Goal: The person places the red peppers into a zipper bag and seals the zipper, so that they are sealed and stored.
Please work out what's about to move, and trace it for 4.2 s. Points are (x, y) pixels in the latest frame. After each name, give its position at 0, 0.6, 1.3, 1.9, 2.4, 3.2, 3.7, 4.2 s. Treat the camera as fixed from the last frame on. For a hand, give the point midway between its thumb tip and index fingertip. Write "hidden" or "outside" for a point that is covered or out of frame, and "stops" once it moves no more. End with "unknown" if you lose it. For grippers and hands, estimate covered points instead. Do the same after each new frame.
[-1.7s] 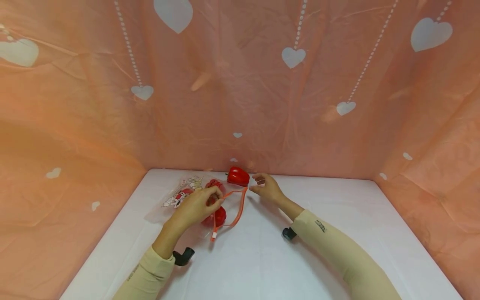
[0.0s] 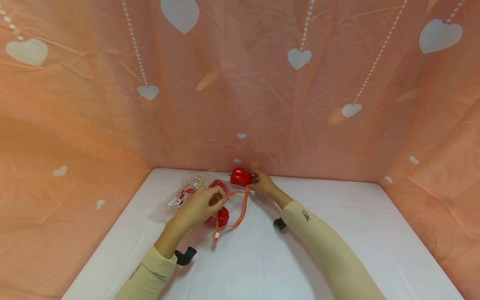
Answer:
red bell pepper: (241, 177) (244, 177) (253, 178) (258, 177) (262, 182) (261, 199) (256, 206) (248, 207)
right hand: (245, 180) (247, 179) (256, 179) (262, 180) (266, 186) (266, 203) (261, 210) (254, 212)

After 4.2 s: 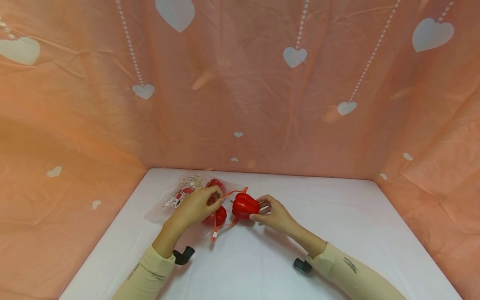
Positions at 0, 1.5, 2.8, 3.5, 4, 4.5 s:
red bell pepper: (245, 206) (233, 203) (224, 200) (221, 201) stops
left hand: (219, 202) (220, 203) (220, 203) (220, 203) (220, 203) (210, 212)
right hand: (251, 211) (237, 206) (230, 206) (228, 210) (235, 213) (231, 227)

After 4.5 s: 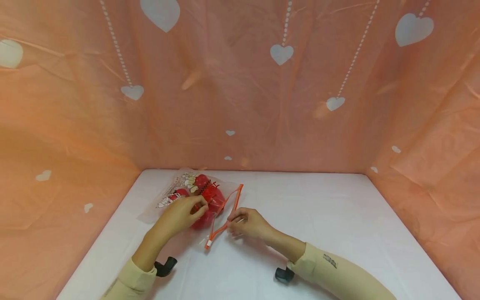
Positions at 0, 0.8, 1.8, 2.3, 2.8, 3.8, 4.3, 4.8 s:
left hand: (204, 211) (197, 232) (192, 255) (194, 257) (197, 253) (202, 246) stops
right hand: (226, 224) (215, 241) (207, 250) (205, 250) (205, 250) (204, 244) stops

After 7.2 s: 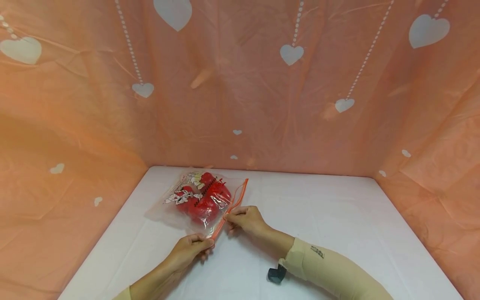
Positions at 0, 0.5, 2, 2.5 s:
right hand: (221, 219) (224, 214) (239, 189) (243, 183)

